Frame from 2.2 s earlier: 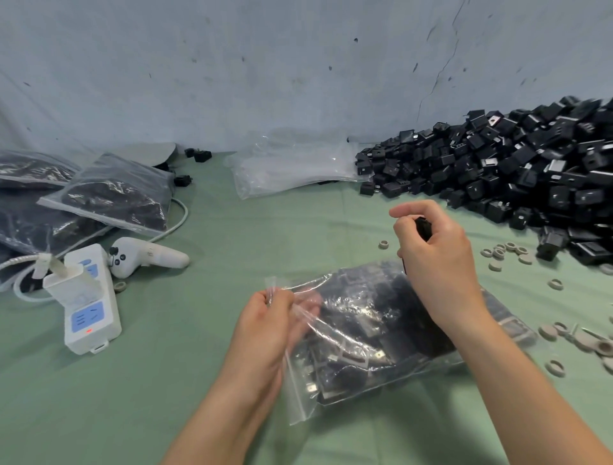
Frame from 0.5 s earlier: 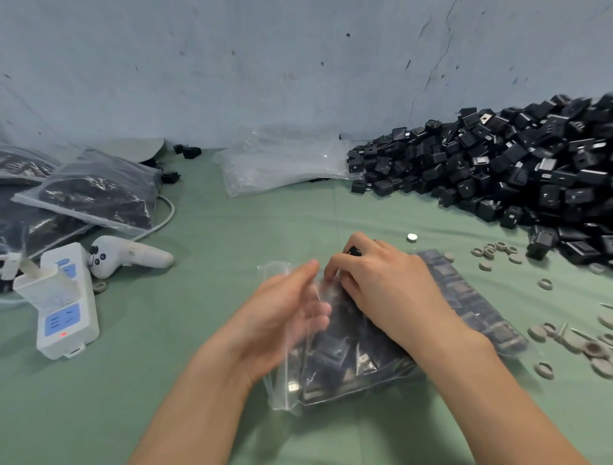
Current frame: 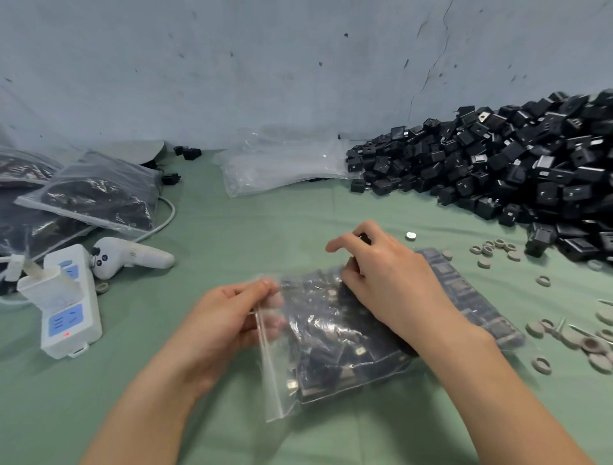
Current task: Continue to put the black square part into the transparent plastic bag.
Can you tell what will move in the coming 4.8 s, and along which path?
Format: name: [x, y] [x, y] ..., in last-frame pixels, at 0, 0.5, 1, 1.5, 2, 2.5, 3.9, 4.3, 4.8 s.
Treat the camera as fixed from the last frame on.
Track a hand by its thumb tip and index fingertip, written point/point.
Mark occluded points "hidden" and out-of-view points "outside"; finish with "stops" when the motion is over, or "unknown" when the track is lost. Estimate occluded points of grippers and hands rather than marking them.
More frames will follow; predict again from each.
black square part: [365, 239] [295, 253] [265, 287] [252, 315] hidden hidden hidden hidden hidden
black square part: hidden [321, 292] [349, 278] [373, 267] [393, 257] [398, 258] [410, 235] [338, 250] [225, 280]
left hand: [272, 282]/[281, 292] [283, 250]/[295, 235] [257, 270]/[272, 259] [255, 304]/[259, 306] [269, 286]/[284, 288] [298, 288]/[300, 283] [271, 262]/[296, 269] [281, 255]/[292, 240] [252, 272]/[232, 264]
right hand: [348, 263]/[330, 245] [292, 236]/[280, 219] [268, 259]/[257, 210] [369, 220]/[353, 205] [393, 215]/[374, 205] [399, 219]/[380, 207] [413, 217]/[400, 197] [335, 234]/[315, 205] [299, 205]/[270, 208]

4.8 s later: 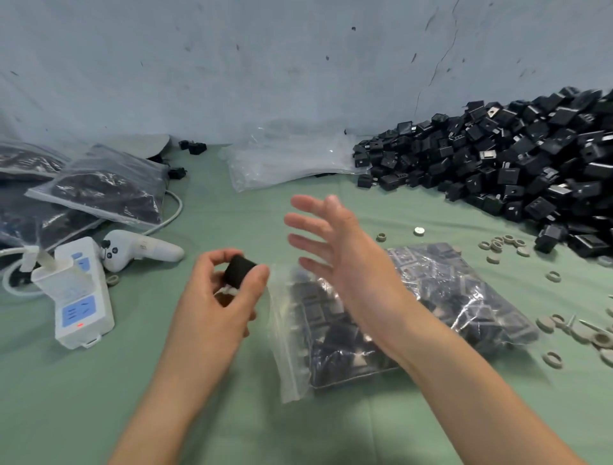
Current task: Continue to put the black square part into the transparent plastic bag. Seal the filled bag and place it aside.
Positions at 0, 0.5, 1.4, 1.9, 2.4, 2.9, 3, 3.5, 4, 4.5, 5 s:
clear zip bag filled with black parts: [402, 312] [395, 317] [394, 313] [403, 316] [404, 321] [248, 286] [278, 169] [318, 260] [324, 266] [323, 267] [318, 274]
black square part: [239, 272] [269, 300] hidden hidden hidden hidden hidden hidden hidden hidden hidden
left hand: [267, 264]/[246, 256] [282, 314]/[288, 289] [310, 291]/[312, 294] [253, 256]/[265, 279] [269, 265]/[266, 272] [191, 37]/[194, 41] outside/[191, 6] [255, 313]/[269, 330] [258, 328]/[269, 346] [261, 330]/[269, 340] [260, 342]/[266, 367]
right hand: [316, 197]/[284, 201] [376, 198]/[356, 205] [354, 247]/[348, 249] [312, 297]/[306, 283] [331, 387]/[320, 386] [400, 87]/[390, 106] [413, 21]/[402, 43] [403, 303]/[388, 308] [401, 307]/[389, 307] [382, 319]/[368, 339] [278, 330]/[280, 352]

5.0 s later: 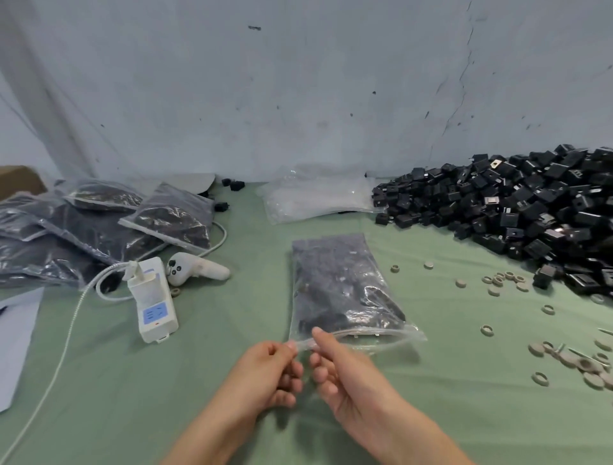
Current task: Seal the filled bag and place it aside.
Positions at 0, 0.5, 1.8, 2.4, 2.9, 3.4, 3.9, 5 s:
clear zip bag filled with black parts: [342, 290] [337, 292] [337, 295] [340, 295] [341, 291] [341, 293] [341, 293] [305, 308]
left hand: [294, 345]/[298, 364] [293, 335]/[304, 357] [293, 342]/[306, 363] [295, 343]/[296, 358] [322, 335]/[337, 355] [310, 345]/[330, 358] [308, 351]/[318, 353] [270, 340]/[282, 372]
right hand: [309, 334]/[310, 351] [306, 342]/[302, 358] [303, 351]/[299, 356] [340, 344]/[338, 353] [339, 345]/[336, 356] [347, 339]/[339, 351] [374, 334]/[373, 348] [364, 365]/[357, 374]

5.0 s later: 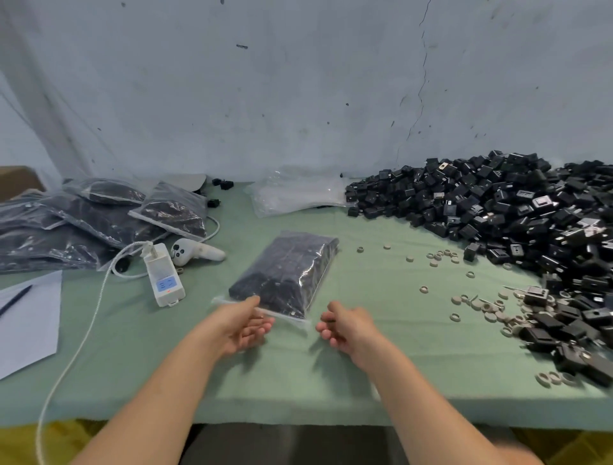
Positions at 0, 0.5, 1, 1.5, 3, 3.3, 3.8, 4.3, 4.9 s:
left hand: [259, 298]/[268, 319] [300, 325]/[298, 331] [293, 320]/[299, 326] [263, 312]/[266, 318] [185, 297]/[185, 293] [297, 314]/[301, 327] [283, 313]/[282, 317] [236, 306]/[235, 306] [185, 303]/[192, 310]
right hand: [329, 312]/[323, 317] [302, 328]/[298, 334] [297, 319]/[294, 333] [298, 328]/[296, 342] [305, 315]/[303, 330] [311, 314]/[300, 334] [315, 308]/[302, 330] [317, 310]/[308, 321] [352, 310]/[347, 310]

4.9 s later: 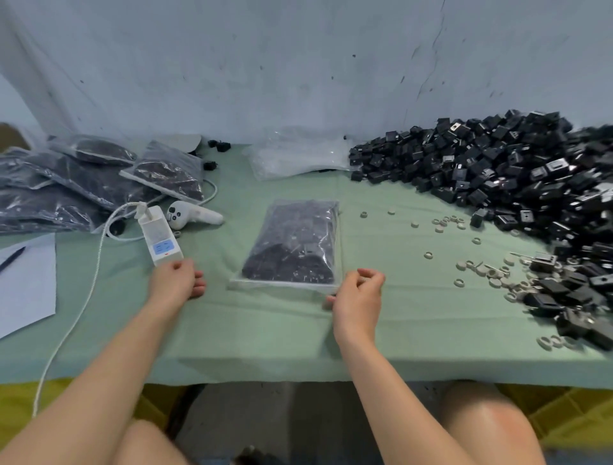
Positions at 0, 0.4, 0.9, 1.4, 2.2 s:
clear zip bag filled with black parts: [295, 244] [295, 242] [299, 248] [274, 218] [94, 145]
left hand: [186, 265]/[194, 272] [272, 230]/[278, 252] [281, 245]/[293, 253] [256, 222]/[270, 226] [118, 162]/[123, 156]
right hand: [358, 273]/[352, 273] [330, 248]/[338, 256] [322, 244]/[315, 251] [307, 223]/[290, 219] [251, 210]/[244, 205]

